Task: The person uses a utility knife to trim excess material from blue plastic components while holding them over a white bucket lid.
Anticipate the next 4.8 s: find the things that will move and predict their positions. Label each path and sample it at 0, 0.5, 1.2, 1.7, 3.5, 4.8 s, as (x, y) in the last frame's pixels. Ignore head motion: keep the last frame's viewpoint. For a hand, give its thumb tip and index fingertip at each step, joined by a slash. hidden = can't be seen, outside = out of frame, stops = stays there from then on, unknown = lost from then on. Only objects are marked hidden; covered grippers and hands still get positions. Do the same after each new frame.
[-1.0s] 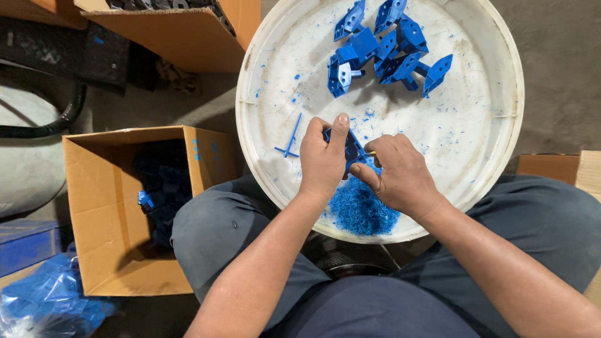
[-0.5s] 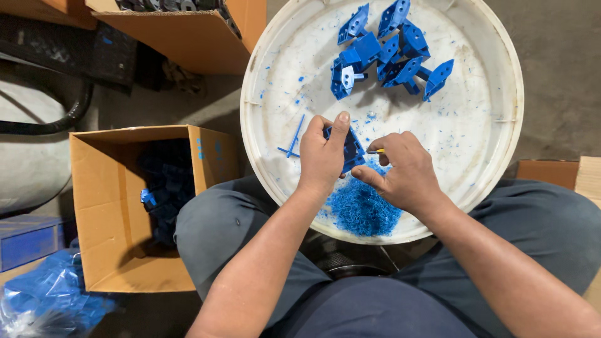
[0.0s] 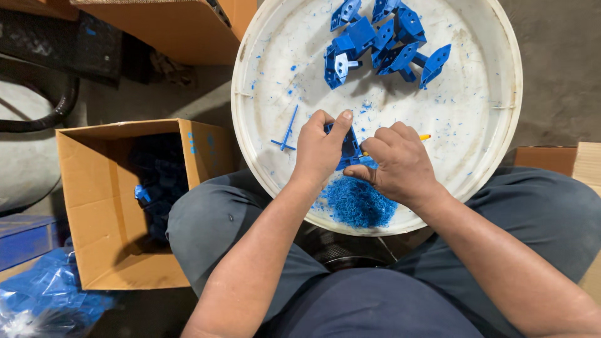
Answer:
blue plastic component: (348, 148) (352, 148) (351, 142) (349, 155) (367, 138) (356, 154)
yellow utility knife: (390, 147) (387, 154) (381, 145) (371, 147) hidden (370, 154)
left hand: (349, 113)/(340, 133) (351, 111)/(344, 130) (352, 118)/(344, 111) (351, 120)/(349, 122) (366, 109)/(358, 114) (353, 118)/(346, 122)
right hand: (344, 176)/(368, 154) (345, 174)/(376, 159) (363, 148)/(369, 144) (341, 184)/(363, 144) (346, 158)/(366, 159) (349, 178)/(381, 167)

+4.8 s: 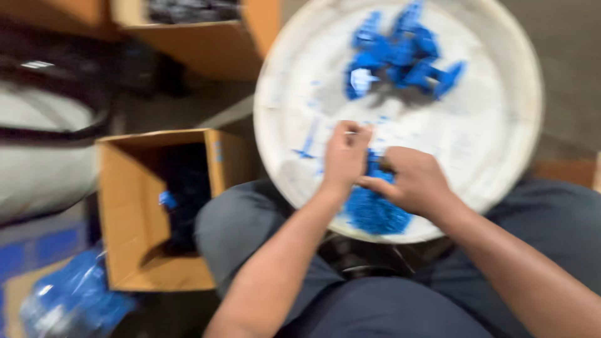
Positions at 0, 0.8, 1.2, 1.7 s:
yellow utility knife: (386, 163) (388, 169) (396, 167) (397, 147)
left hand: (369, 129)/(362, 134) (366, 129)/(359, 134) (365, 128)/(358, 134) (356, 126)/(369, 141)
right hand: (365, 187)/(397, 177) (355, 185)/(386, 178) (354, 183)/(386, 182) (379, 150)/(386, 153)

